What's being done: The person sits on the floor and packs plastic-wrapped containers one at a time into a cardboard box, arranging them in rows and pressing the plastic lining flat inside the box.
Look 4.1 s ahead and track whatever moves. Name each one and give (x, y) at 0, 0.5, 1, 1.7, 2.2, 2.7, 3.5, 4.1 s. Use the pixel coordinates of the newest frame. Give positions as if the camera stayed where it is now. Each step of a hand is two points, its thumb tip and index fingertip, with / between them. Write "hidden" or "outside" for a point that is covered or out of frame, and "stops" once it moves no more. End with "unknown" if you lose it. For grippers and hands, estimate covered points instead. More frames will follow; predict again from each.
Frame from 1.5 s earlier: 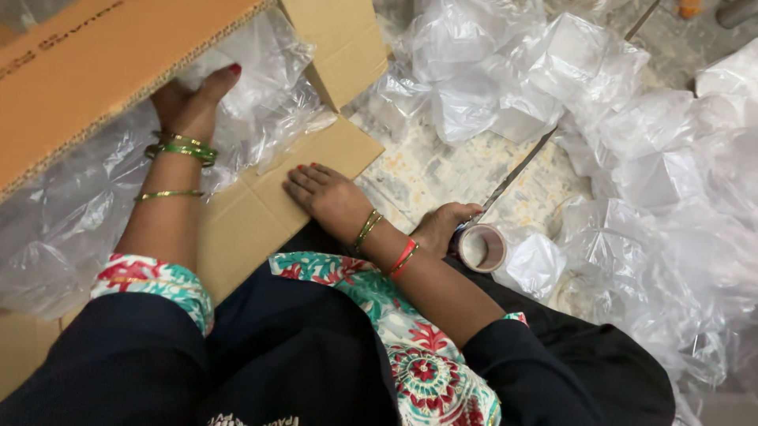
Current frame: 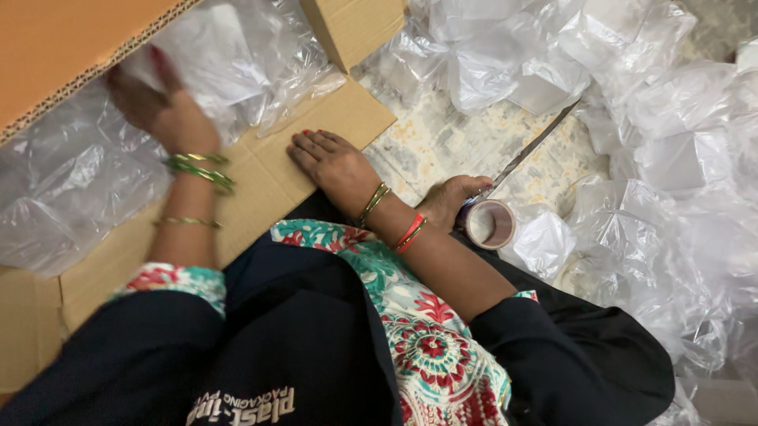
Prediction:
plastic-wrapped clear container: (219, 57) (232, 72) (245, 87) (216, 45) (248, 38) hidden hidden hidden
plastic-wrapped clear container: (480, 73) (480, 73) (480, 73) (480, 73) (480, 73) (480, 73) (469, 59) (453, 97)
right hand: (312, 169)/(294, 143) (314, 171)/(295, 146) (315, 167)/(296, 144) (314, 162)/(295, 139) (316, 169)/(295, 144) (317, 169)/(294, 145) (481, 82)/(510, 102) (476, 109)/(479, 95)

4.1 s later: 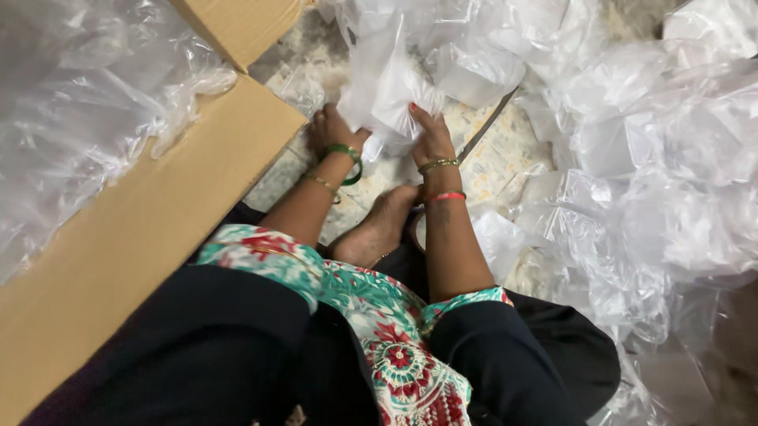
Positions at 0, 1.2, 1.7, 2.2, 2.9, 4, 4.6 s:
plastic-wrapped clear container: (385, 92) (357, 226) (357, 238) (368, 238) (358, 228) (371, 250) (374, 231)
left hand: (372, 130)/(331, 107) (343, 180)/(384, 182) (329, 201)/(385, 202) (326, 201)/(364, 204) (331, 200)/(362, 197) (342, 234)/(370, 229) (341, 208)/(374, 212)
right hand: (411, 102)/(415, 86) (397, 218)/(403, 192) (404, 220)/(401, 206) (416, 224)/(408, 206) (357, 255)/(389, 200) (406, 248)/(402, 235) (404, 228)/(403, 207)

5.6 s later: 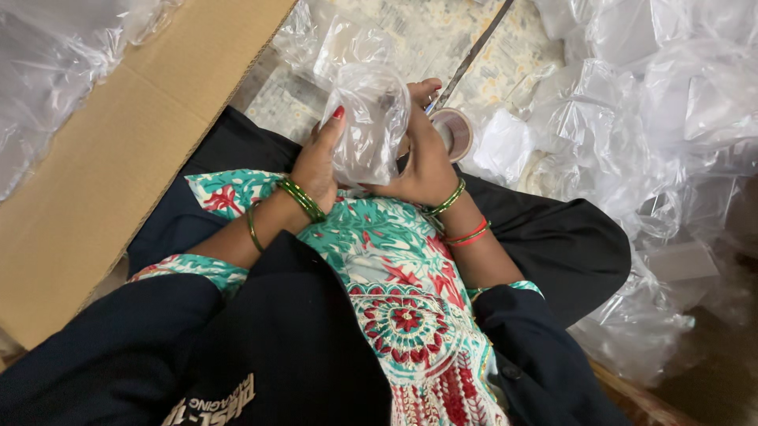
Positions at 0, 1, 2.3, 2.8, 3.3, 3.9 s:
plastic-wrapped clear container: (370, 128) (364, 126) (384, 124) (381, 125) (381, 129) (374, 129)
left hand: (342, 104)/(403, 97) (331, 103)/(359, 100) (364, 113)/(383, 115) (364, 119)/(383, 121) (363, 122)/(390, 122) (358, 122)/(382, 123)
right hand: (363, 181)/(388, 95) (363, 180)/(384, 93) (394, 175)/(407, 86) (385, 171)/(400, 88) (389, 173)/(401, 86) (380, 178)/(387, 94)

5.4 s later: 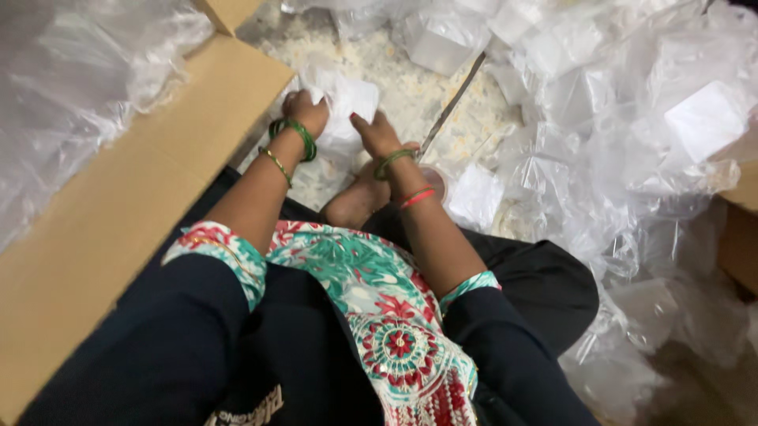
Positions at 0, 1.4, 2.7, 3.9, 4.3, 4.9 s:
plastic-wrapped clear container: (346, 106) (1, 57) hidden hidden hidden hidden
plastic-wrapped clear container: (334, 136) (61, 81) hidden hidden hidden hidden
plastic-wrapped clear container: hidden hidden hidden (370, 2) (368, 20) (419, 106)
left hand: (335, 92)/(313, 90) (37, 70)/outside outside unknown
right hand: (341, 104)/(362, 98) (206, 161)/(172, 142) (204, 171)/(171, 152) (414, 13)/(381, 40) (433, 16)/(373, 40) (463, 111)/(422, 101)

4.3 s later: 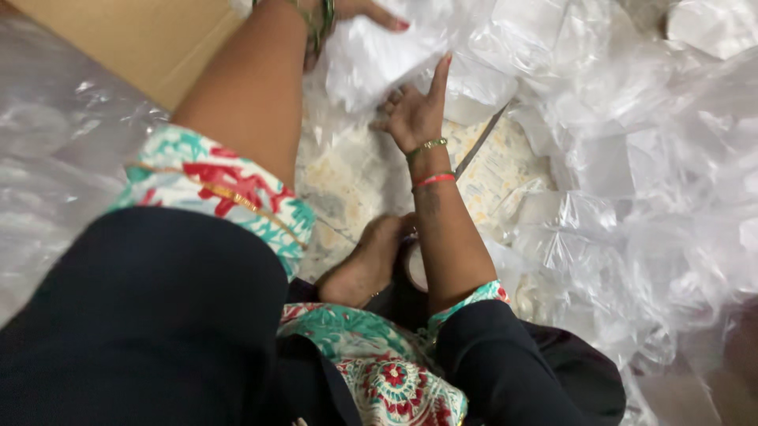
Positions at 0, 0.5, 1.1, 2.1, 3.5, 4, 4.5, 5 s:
plastic-wrapped clear container: (377, 57) (432, 165) (208, 215) outside hidden hidden hidden hidden
plastic-wrapped clear container: hidden hidden (354, 222) (354, 222) (365, 206) outside outside outside
left hand: (413, 25)/outside (431, 198)/(362, 130) (201, 319)/(75, 227) (8, 261)/outside (372, 190)/(344, 174) (199, 354)/(138, 282) outside outside
right hand: (453, 57)/(384, 70) (482, 179)/(436, 156) (303, 276)/(293, 195) (340, 132)/(309, 70) (399, 179)/(386, 157) (267, 333)/(235, 212) (203, 238)/(164, 221) (203, 238)/(166, 224)

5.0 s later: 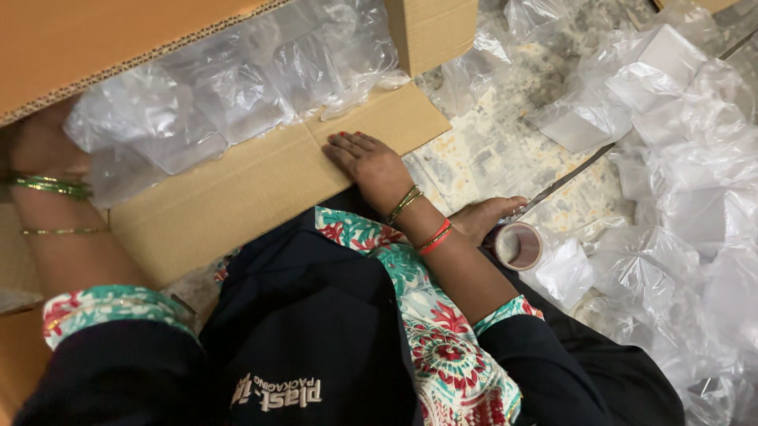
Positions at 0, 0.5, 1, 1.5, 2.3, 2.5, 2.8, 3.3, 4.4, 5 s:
plastic-wrapped clear container: (130, 118) (113, 117) (137, 105) (144, 70) (130, 52) (132, 47) (126, 50) (143, 53) (101, 78) (101, 78)
plastic-wrapped clear container: hidden hidden hidden hidden (210, 134) (210, 134) (210, 134) (210, 134) (308, 129) (317, 129)
left hand: (92, 93)/(27, 62) (134, 93)/(37, 72) (102, 63)/(15, 49) (189, 92)/(50, 55) (132, 66)/(50, 44) (157, 67)/(72, 29) (152, 70)/(63, 20) (167, 62)/(95, 33) (310, 171)/(275, 102) (335, 113)/(263, 86)
right hand: (349, 165)/(329, 144) (350, 161)/(329, 141) (346, 176)/(326, 156) (380, 176)/(358, 157) (383, 167)/(359, 153) (382, 170)/(357, 155) (382, 172)/(359, 157) (381, 181)/(357, 163) (398, 167)/(374, 153) (396, 168)/(371, 155)

